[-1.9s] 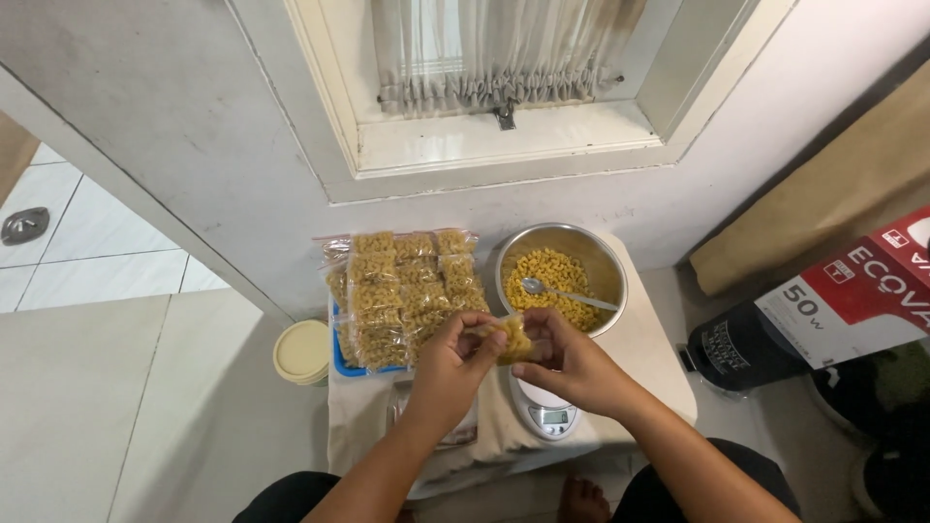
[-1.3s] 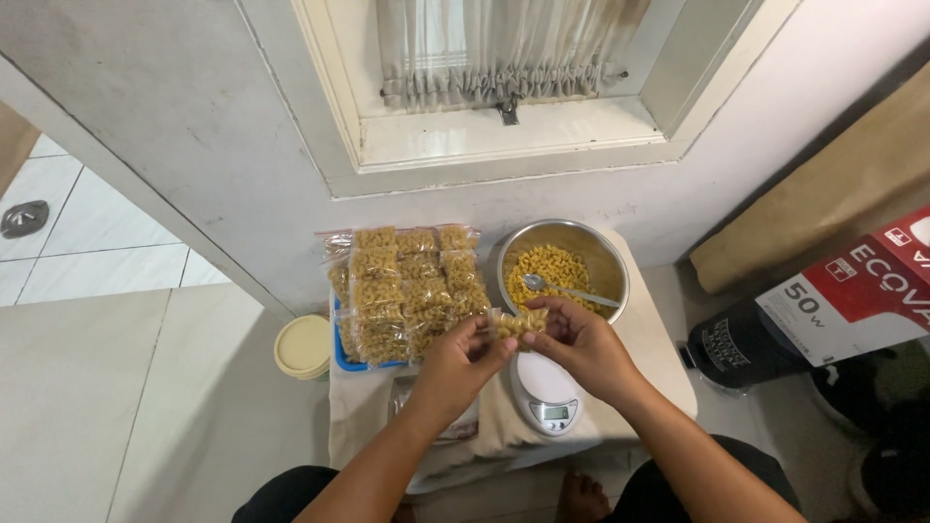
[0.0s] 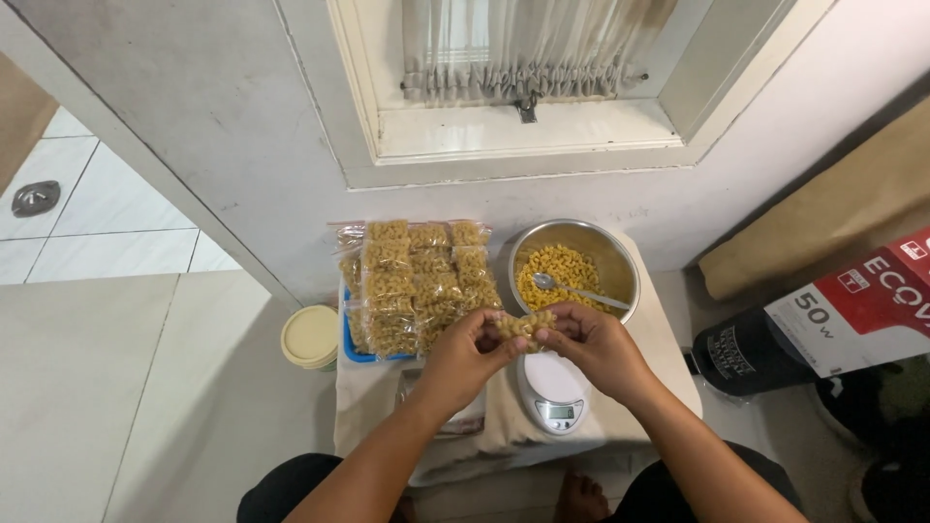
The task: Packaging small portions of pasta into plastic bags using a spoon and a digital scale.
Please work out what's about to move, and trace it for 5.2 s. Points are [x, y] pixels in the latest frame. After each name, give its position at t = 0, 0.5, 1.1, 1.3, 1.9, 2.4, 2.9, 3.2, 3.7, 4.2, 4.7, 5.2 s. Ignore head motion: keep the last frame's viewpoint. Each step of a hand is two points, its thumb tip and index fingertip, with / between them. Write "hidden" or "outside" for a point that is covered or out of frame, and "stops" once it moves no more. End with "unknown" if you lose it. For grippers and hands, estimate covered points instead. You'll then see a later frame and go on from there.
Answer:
small filled bag of macaroni: [523, 327] [515, 314] [396, 275] [391, 274] [389, 277] [390, 281] [392, 280] [404, 279] [393, 281] stops
small clear zip bag: hidden hidden hidden hidden hidden hidden hidden hidden hidden hidden [448, 398] [506, 371]
left hand: [524, 341]/[509, 322] [501, 330]/[490, 308] [379, 279]/[375, 266] [379, 285]/[371, 266] [366, 282]/[366, 261] [375, 282]/[387, 270] [372, 288]/[379, 276] [382, 291]/[385, 275] [425, 389]/[429, 372] [413, 407]/[415, 400] [432, 416]/[433, 368] [489, 402]/[522, 331]
right hand: [538, 338]/[540, 317] [531, 326]/[539, 283] [416, 272]/[412, 262] [403, 279]/[404, 267] [405, 281]/[401, 264] [402, 281]/[397, 267] [406, 284]/[397, 269] [433, 286]/[422, 268] [587, 302]/[585, 286] [611, 303]/[613, 284] [606, 308]/[604, 290] [516, 367]/[511, 334]

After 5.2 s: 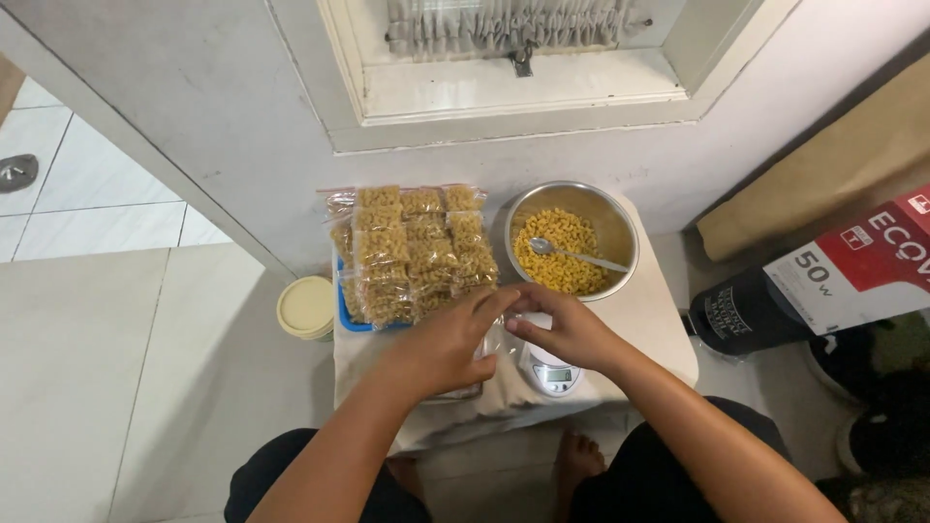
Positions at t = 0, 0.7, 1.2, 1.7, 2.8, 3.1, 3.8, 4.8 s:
small clear zip bag: [498, 333] [515, 299] [514, 301] [523, 290] [511, 300] stops
left hand: [482, 363]/[514, 291] [545, 321]/[508, 279] [549, 322]/[512, 268] [519, 294]/[509, 269] [534, 323]/[516, 275] [534, 327]/[523, 275] [527, 343]/[511, 267] [533, 314]/[520, 272]
right hand: [509, 328]/[504, 296] [524, 303]/[535, 292] [521, 308]/[531, 308] [528, 302]/[537, 296] [550, 317]/[537, 285] [524, 325]/[522, 314] [546, 316]/[541, 302] [575, 277]/[570, 261]

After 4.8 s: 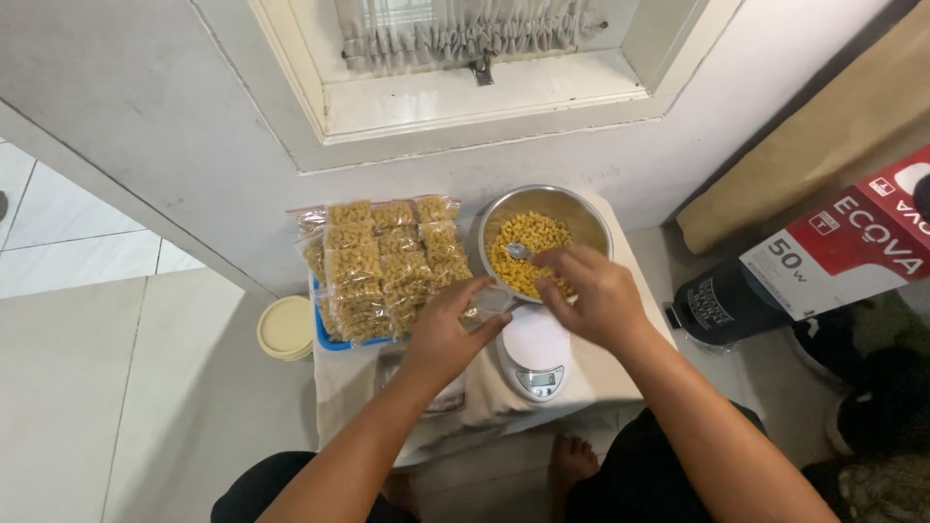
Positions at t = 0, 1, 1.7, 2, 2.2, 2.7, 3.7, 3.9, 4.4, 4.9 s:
small clear zip bag: [487, 305] [458, 288] stops
metal spoon: [541, 257] [583, 242] [563, 253] [566, 254] [568, 253] [571, 240] [564, 232] [574, 240] [559, 249] [564, 241]
left hand: [506, 319]/[492, 279] [485, 296]/[461, 265] [486, 294]/[460, 262] [485, 295]/[461, 264] [487, 297]/[461, 264] [489, 305]/[466, 272] [486, 295]/[465, 265] [484, 290]/[462, 262] [481, 300]/[465, 264] [482, 300]/[466, 264]
right hand: [544, 279]/[540, 264] [605, 234]/[606, 232] [573, 257]/[574, 255] [591, 252]/[588, 248] [596, 249]/[594, 249] [607, 235]/[601, 238] [603, 234]/[592, 228] [594, 241]/[590, 238] [589, 248]/[582, 249] [603, 241]/[592, 240]

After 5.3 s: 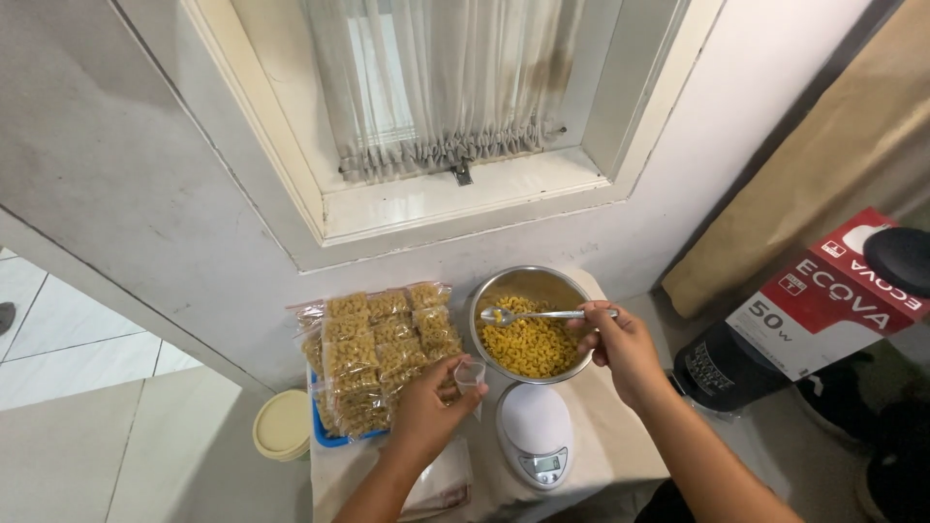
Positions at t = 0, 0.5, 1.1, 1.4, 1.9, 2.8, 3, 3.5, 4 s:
metal spoon: [548, 315] [531, 335] [548, 331] [550, 331] [552, 325] [549, 319] [549, 332] [543, 335] [553, 325]
right hand: [596, 311]/[582, 309] [573, 340]/[565, 333] [572, 331]/[568, 331] [578, 327]/[571, 326] [582, 319]/[574, 320] [583, 320]/[573, 317] [568, 332]/[564, 330] [570, 330]/[568, 331] [587, 320]/[580, 322]

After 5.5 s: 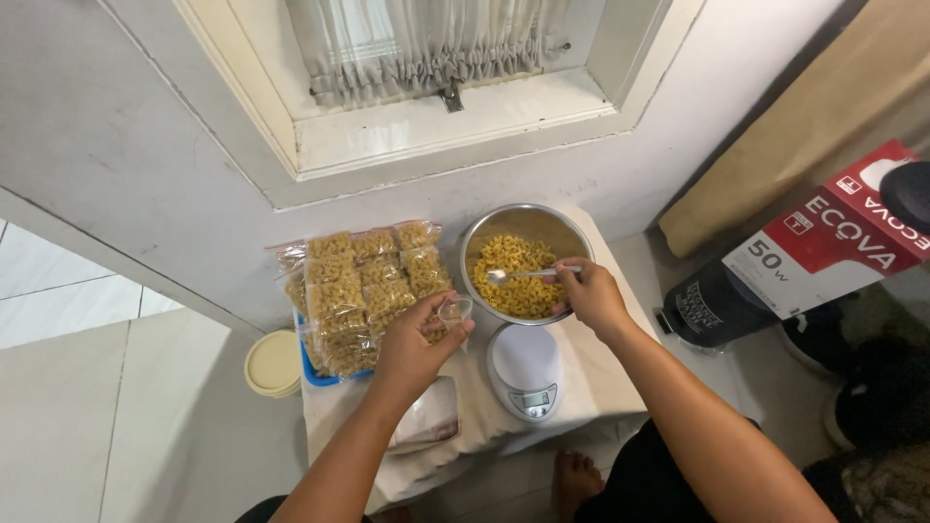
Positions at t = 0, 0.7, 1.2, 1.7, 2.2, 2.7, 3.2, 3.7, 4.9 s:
metal spoon: [533, 273] [533, 270] [524, 272] [541, 258] [532, 272] [531, 272] [527, 268] [539, 254] [539, 268]
right hand: [563, 269]/[557, 269] [565, 264]/[562, 265] [574, 265]/[562, 263] [570, 257]/[564, 253] [554, 272]/[550, 268] [565, 265]/[559, 266] [575, 259]/[563, 258] [572, 254]/[564, 249] [571, 261]/[566, 262]

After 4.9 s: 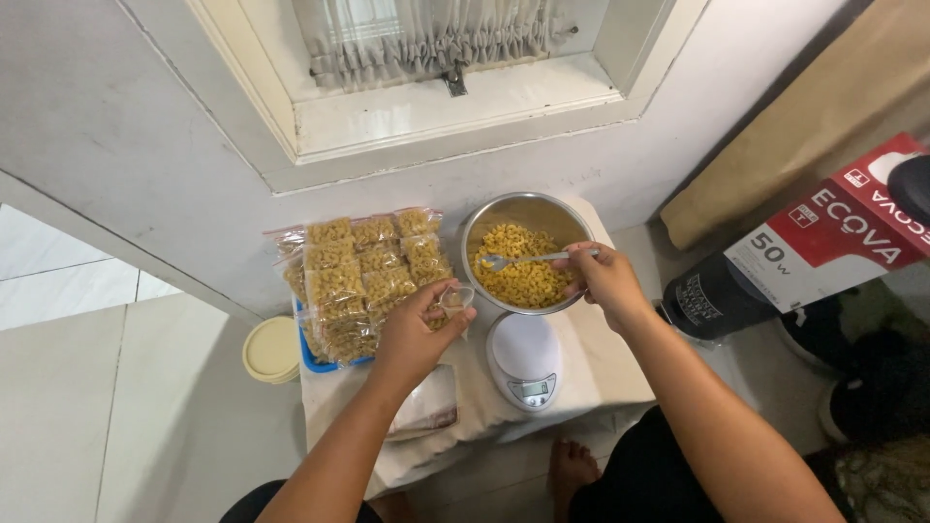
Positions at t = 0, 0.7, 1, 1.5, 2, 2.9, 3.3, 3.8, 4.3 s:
small clear zip bag: [453, 301] [453, 302] [452, 301] [452, 303] [454, 304] [474, 274] [480, 275] [467, 281] [461, 283]
metal spoon: [542, 257] [524, 263] [553, 250] [536, 267] [548, 254] [577, 222] [550, 252] [568, 243] [536, 258]
left hand: [475, 315]/[458, 285] [475, 311]/[456, 284] [474, 314]/[455, 284] [475, 314]/[456, 285] [476, 316]/[459, 286] [490, 292]/[477, 259] [494, 289]/[479, 261] [492, 298]/[477, 262] [476, 299]/[468, 263]
right hand: [575, 250]/[569, 251] [574, 263]/[562, 258] [578, 247]/[573, 245] [564, 260]/[560, 259] [581, 246]/[576, 247] [636, 209]/[621, 209] [597, 252]/[584, 243] [597, 238]/[592, 239] [561, 253]/[556, 252]

